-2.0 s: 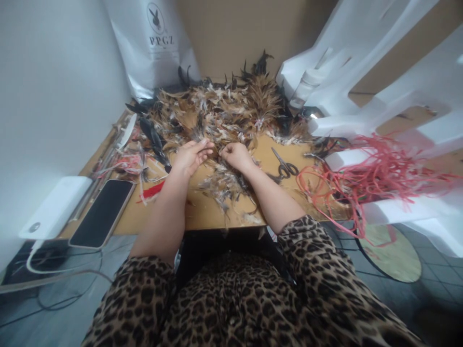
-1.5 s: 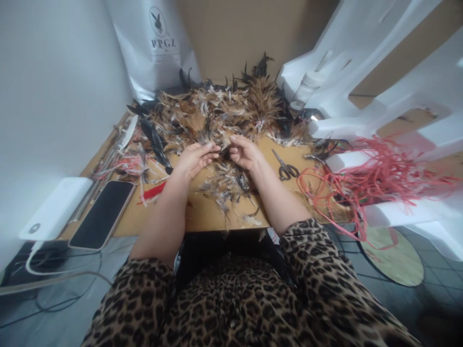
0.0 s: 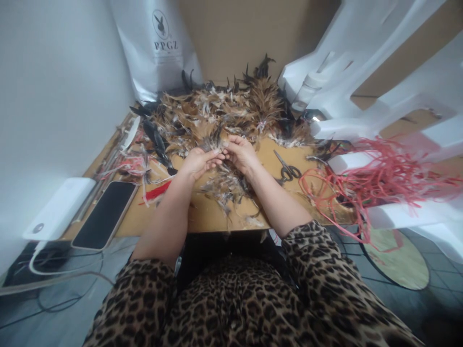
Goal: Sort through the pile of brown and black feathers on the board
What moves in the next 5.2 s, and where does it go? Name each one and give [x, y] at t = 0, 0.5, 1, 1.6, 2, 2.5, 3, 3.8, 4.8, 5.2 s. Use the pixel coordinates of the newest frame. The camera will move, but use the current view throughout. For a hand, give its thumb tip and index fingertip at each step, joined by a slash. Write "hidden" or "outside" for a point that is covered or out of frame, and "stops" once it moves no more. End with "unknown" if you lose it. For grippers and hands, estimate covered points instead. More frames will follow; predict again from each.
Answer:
left hand: [221, 151]/[223, 154] [221, 151]/[222, 152] [222, 151]/[222, 153] [223, 152]/[222, 154] [224, 154]/[224, 155] [223, 156]/[222, 159] [225, 156]/[224, 160] [226, 166]/[228, 165] [224, 159]/[224, 162] [214, 145]/[216, 145]
right hand: [223, 143]/[227, 140] [224, 140]/[229, 137] [223, 140]/[230, 139] [222, 142]/[230, 139] [221, 143]/[229, 139] [222, 145]/[227, 139] [219, 152]/[227, 154] [215, 156]/[219, 155] unknown

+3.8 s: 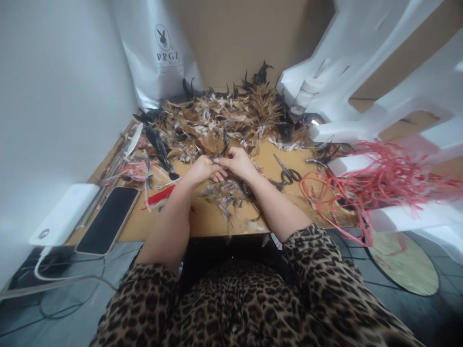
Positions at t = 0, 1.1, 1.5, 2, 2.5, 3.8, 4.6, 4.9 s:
bunch of brown and black feathers: [215, 146] [220, 144] [212, 139] [213, 140] [191, 132] [170, 123] [194, 136] [206, 142]
left hand: [227, 170]/[228, 170] [225, 164]/[225, 167] [215, 150]/[216, 150] [221, 153]/[222, 155] [200, 140]/[202, 143] [177, 132]/[182, 131] [203, 147]/[204, 147] [211, 157]/[212, 156]

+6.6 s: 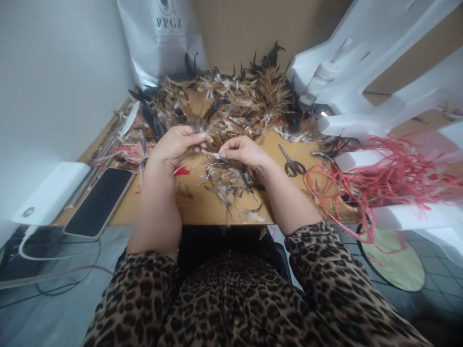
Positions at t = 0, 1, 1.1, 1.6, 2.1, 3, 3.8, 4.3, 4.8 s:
bunch of brown and black feathers: [198, 119] [215, 120] [216, 120] [216, 121] [213, 121] [213, 123] [211, 122] [204, 118] [217, 128]
small brown feather tuft with white base: [216, 155] [226, 141] [226, 141] hidden hidden hidden hidden hidden hidden
left hand: [208, 136]/[208, 139] [224, 138]/[220, 141] [224, 138]/[220, 141] [223, 138]/[220, 142] [222, 138]/[219, 141] [225, 141]/[221, 143] [223, 140]/[222, 144] [217, 134]/[218, 137] [225, 146]/[228, 148]
right hand: [221, 156]/[219, 156] [227, 139]/[224, 141] [226, 139]/[224, 141] [226, 139]/[225, 141] [225, 139]/[225, 140] [230, 139]/[228, 139] [225, 138]/[228, 142] [229, 136]/[229, 143] [231, 143]/[231, 151]

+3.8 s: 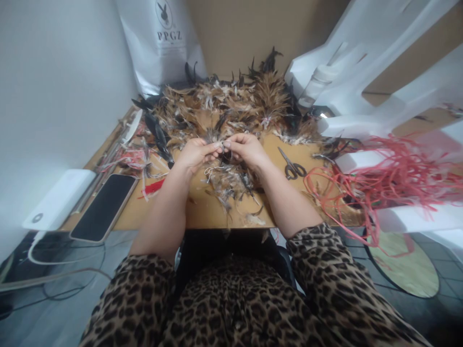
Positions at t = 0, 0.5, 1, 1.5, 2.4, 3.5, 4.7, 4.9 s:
bunch of brown and black feathers: [210, 128] [203, 125] [216, 133] [212, 131] [220, 141] [248, 166] [244, 143] [237, 131]
left hand: [222, 145]/[221, 148] [216, 139]/[217, 142] [224, 150]/[227, 152] [222, 148]/[224, 149] [226, 161]/[223, 164] [238, 166]/[233, 169] [232, 155]/[230, 157] [230, 149]/[228, 150]
right hand: [223, 143]/[226, 146] [228, 141]/[228, 147] [230, 148]/[230, 155] [229, 143]/[229, 148] [222, 155]/[220, 157] [231, 151]/[233, 151] [232, 145]/[234, 145] [230, 145]/[233, 142]

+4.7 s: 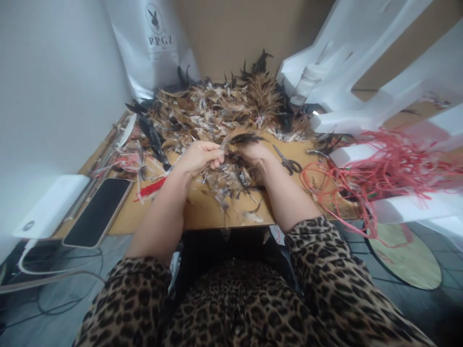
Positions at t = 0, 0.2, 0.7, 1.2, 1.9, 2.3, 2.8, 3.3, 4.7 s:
bunch of brown and black feathers: [239, 141] [231, 129] [230, 127] [230, 125] [224, 129] [224, 131] [224, 130] [224, 132] [216, 136]
left hand: [227, 153]/[225, 156] [224, 147]/[223, 148] [224, 151]/[221, 153] [221, 149]/[220, 148] [222, 146]/[220, 142] [222, 147]/[221, 143] [223, 146]/[222, 146] [225, 149]/[224, 149] [221, 150]/[217, 151]
right hand: [227, 143]/[229, 144] [225, 143]/[228, 141] [222, 141]/[229, 142] [226, 136]/[232, 138] [221, 141]/[227, 144] [221, 144]/[227, 144] [221, 144]/[227, 145] [222, 147]/[227, 146] [220, 141]/[219, 146]

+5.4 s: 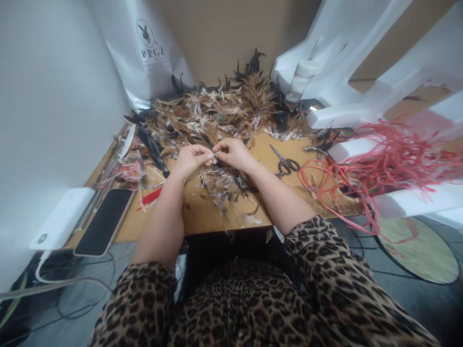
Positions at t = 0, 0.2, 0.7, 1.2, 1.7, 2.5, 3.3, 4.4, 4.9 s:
bunch of brown and black feathers: [212, 143] [211, 143] [210, 142] [211, 143] [209, 143] [213, 145] [214, 145] [215, 154] [217, 155]
left hand: [215, 155]/[212, 156] [215, 157]/[213, 157] [214, 155]/[211, 155] [215, 156]/[213, 157] [212, 155]/[208, 154] [215, 156]/[211, 151] [214, 155]/[215, 147] [211, 151]/[212, 151] [210, 155]/[211, 155]
right hand: [216, 154]/[213, 153] [216, 153]/[213, 154] [219, 150]/[214, 149] [216, 153]/[213, 154] [217, 154]/[215, 156] [216, 154]/[213, 155] [215, 156]/[213, 155] [221, 148]/[219, 148] [226, 145]/[225, 146]

